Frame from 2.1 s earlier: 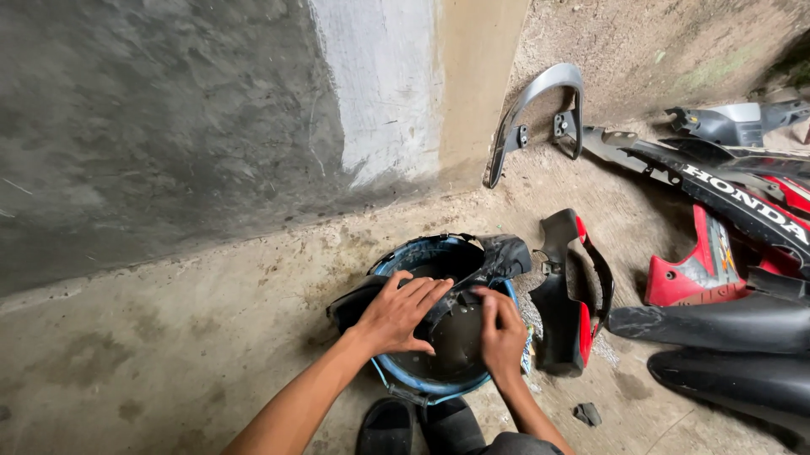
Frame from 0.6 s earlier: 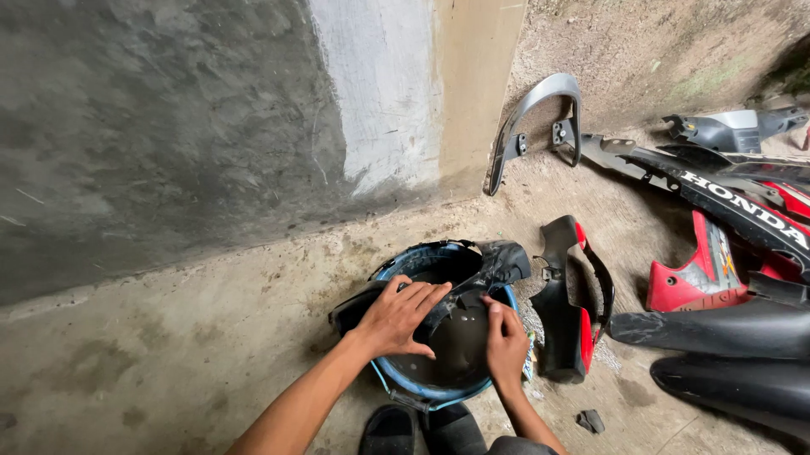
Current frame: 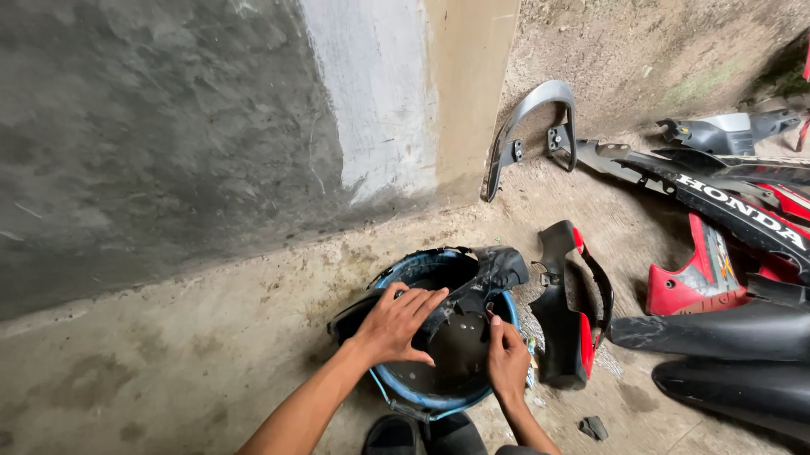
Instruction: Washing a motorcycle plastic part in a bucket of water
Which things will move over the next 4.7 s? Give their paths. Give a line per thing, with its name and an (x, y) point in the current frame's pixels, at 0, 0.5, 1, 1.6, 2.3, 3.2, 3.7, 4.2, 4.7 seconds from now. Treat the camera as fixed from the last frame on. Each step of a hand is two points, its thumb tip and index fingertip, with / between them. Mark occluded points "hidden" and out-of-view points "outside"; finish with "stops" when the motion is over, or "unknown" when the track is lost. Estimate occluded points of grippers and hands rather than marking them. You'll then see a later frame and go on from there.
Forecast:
black plastic motorcycle cover: (448, 298) (447, 297) (442, 292) (432, 280) (424, 276) stops
reddish piece of sandpaper: (489, 313) (489, 312) (480, 300) (451, 285) (433, 279) (423, 290) (430, 274) (440, 267) (450, 265)
left hand: (430, 363)/(444, 287) (430, 363)/(442, 286) (419, 355)/(441, 277) (419, 341)/(426, 260) (410, 336)/(419, 263) (408, 332)/(418, 263) (409, 333)/(418, 264) (403, 335)/(418, 264) (402, 338)/(416, 264)
right hand: (496, 322)/(489, 322) (494, 321)/(487, 315) (477, 315)/(477, 301) (437, 313)/(434, 294) (427, 306)/(419, 298) (423, 316)/(416, 310) (429, 302)/(420, 292) (434, 294)/(423, 279) (440, 290)/(436, 271)

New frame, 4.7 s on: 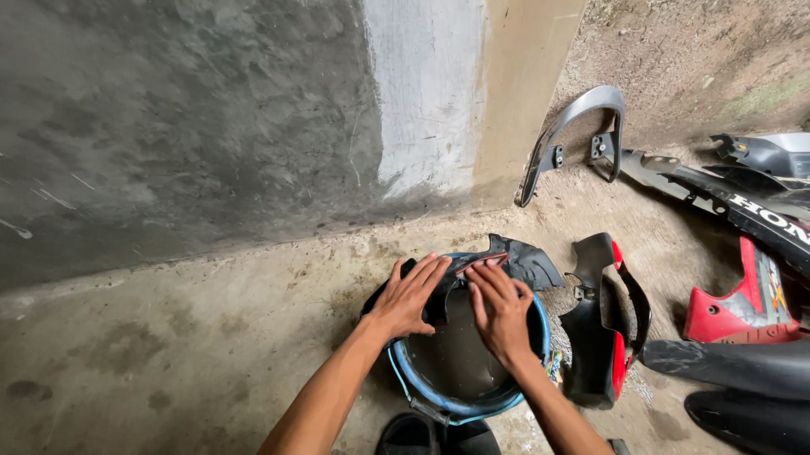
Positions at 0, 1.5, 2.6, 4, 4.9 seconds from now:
reddish piece of sandpaper: (482, 264) (492, 269) (510, 295) (494, 268) (467, 261)
left hand: (427, 333)/(447, 260) (430, 332)/(446, 259) (428, 329)/(445, 255) (429, 331)/(447, 261) (429, 327)/(425, 255)
right hand: (470, 289)/(467, 269) (478, 289)/(473, 273) (492, 321)/(491, 302) (484, 287)/(475, 279) (446, 282)/(442, 277)

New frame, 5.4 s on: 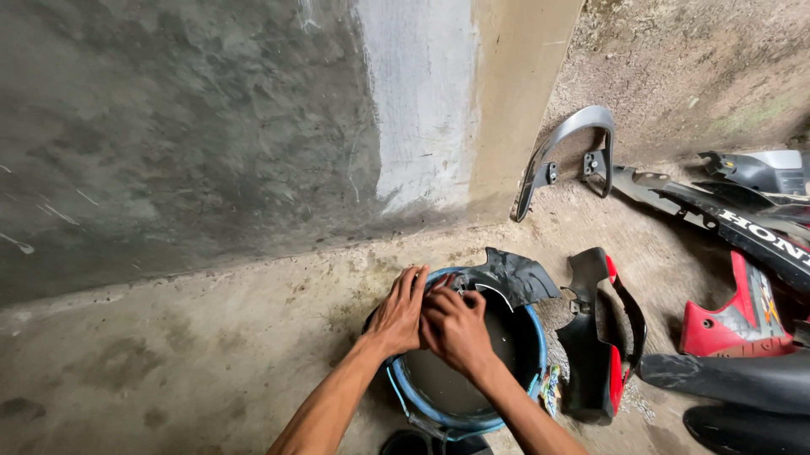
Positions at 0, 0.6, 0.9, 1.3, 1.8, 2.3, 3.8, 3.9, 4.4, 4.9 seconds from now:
black plastic motorcycle cover: (449, 281) (448, 278) (413, 248) (421, 226) (437, 254) (439, 263) (400, 278) (398, 275) (401, 277) (410, 271)
reddish piece of sandpaper: (440, 284) (533, 309) (493, 339) hidden hidden hidden hidden hidden hidden hidden
left hand: (427, 323)/(427, 265) (433, 336)/(430, 272) (414, 300)/(399, 242) (457, 266)/(400, 219) (476, 297)/(424, 258) (462, 296)/(423, 264) (380, 298)/(395, 263) (385, 294)/(393, 261) (391, 296)/(392, 219) (411, 293)/(401, 222)
right hand: (423, 318)/(423, 317) (562, 302)/(542, 310) (499, 319)/(497, 323) (500, 339)/(504, 353) (476, 259)/(461, 259) (461, 292)/(462, 283) (514, 325)/(504, 321) (490, 345)/(486, 342) (503, 333)/(488, 328) (483, 234)/(459, 246)

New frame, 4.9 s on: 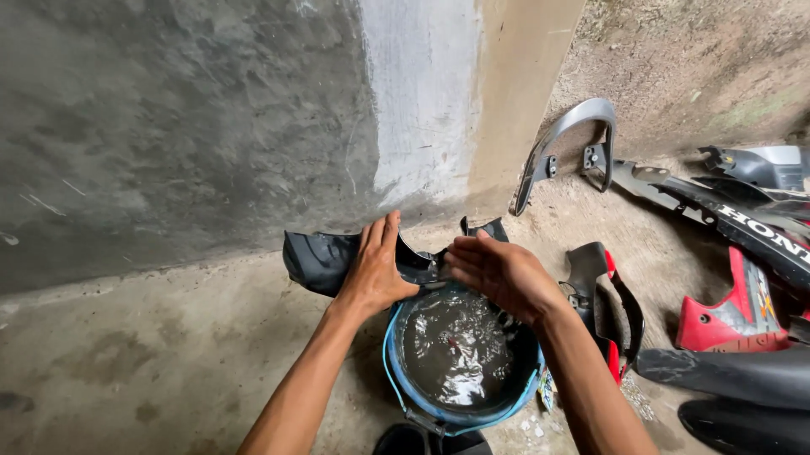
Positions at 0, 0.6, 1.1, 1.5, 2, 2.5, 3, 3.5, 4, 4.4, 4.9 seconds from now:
black plastic motorcycle cover: (408, 264) (420, 283) (391, 295) (378, 296) (387, 305) (387, 306) (377, 279) (389, 318) (396, 320) (397, 317) (434, 248)
left hand: (409, 286)/(398, 214) (421, 307)/(414, 230) (376, 319)/(361, 237) (389, 319)/(355, 244) (397, 324)/(365, 253) (388, 330)/(365, 255) (368, 268)/(312, 259) (396, 300)/(342, 285) (394, 311)/(349, 286) (404, 314)/(349, 280) (447, 256)/(399, 205)
right hand: (482, 227)/(458, 239) (497, 238)/(474, 225) (529, 280)/(518, 291) (498, 321)/(488, 321) (430, 286)/(439, 268) (461, 266)/(465, 261) (497, 334)/(487, 332) (470, 217)/(450, 226) (453, 264)/(435, 250) (507, 250)/(511, 247) (482, 283)/(497, 269)

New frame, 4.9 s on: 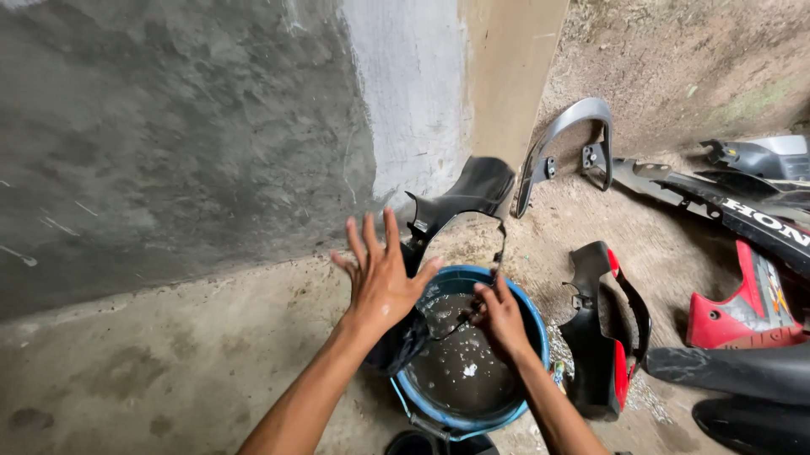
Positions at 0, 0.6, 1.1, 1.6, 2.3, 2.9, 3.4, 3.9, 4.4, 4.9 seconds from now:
black plastic motorcycle cover: (430, 253) (425, 254) (412, 268) (398, 287) (397, 299) (394, 310) (390, 316) (377, 318) stops
left hand: (439, 259)/(390, 211) (416, 218)/(425, 185) (387, 233)/(386, 198) (363, 249)/(370, 217) (369, 281)/(387, 252) (359, 281)/(397, 251) (398, 277)/(425, 253) (403, 277)/(422, 254) (411, 288)/(435, 263) (420, 279)/(430, 267)
right hand: (479, 285)/(494, 270) (460, 277)/(469, 220) (494, 350)/(479, 353) (484, 291)/(468, 291) (439, 297)/(447, 258) (489, 299)/(497, 294) (509, 326)/(500, 330) (450, 267)/(440, 272) (441, 336)/(459, 299) (500, 288)/(491, 282)

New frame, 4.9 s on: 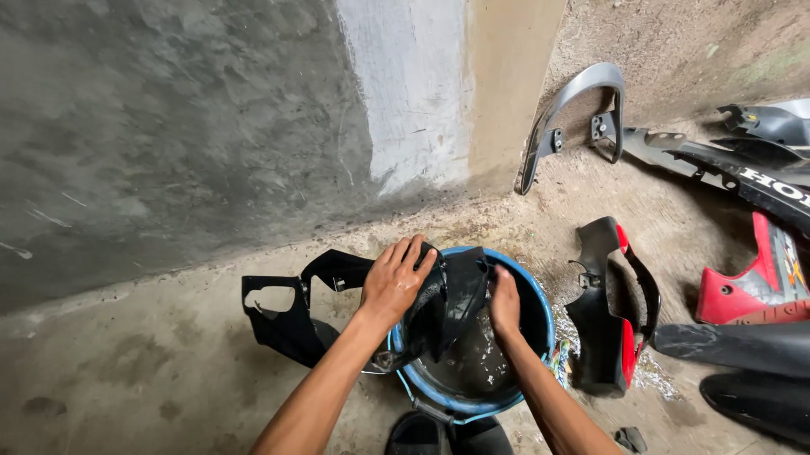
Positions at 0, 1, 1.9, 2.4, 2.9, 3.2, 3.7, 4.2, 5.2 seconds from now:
black plastic motorcycle cover: (377, 303) (371, 293) (363, 306) (365, 307) (371, 320) (369, 316) (370, 316) (372, 318) (381, 298)
left hand: (423, 263)/(434, 251) (418, 254)/(425, 236) (399, 264)/(414, 253) (407, 259)/(420, 250) (414, 277)/(432, 265) (390, 274)/(413, 261) (379, 281)/(410, 262) (382, 285)/(422, 270) (379, 267)/(404, 244)
right hand: (507, 269)/(498, 263) (429, 350)/(443, 306) (502, 306)/(495, 314) (455, 277)/(444, 274) (481, 256)/(487, 251) (514, 309)/(509, 310) (452, 298)/(450, 285) (483, 258)/(485, 257) (454, 284)/(467, 252)

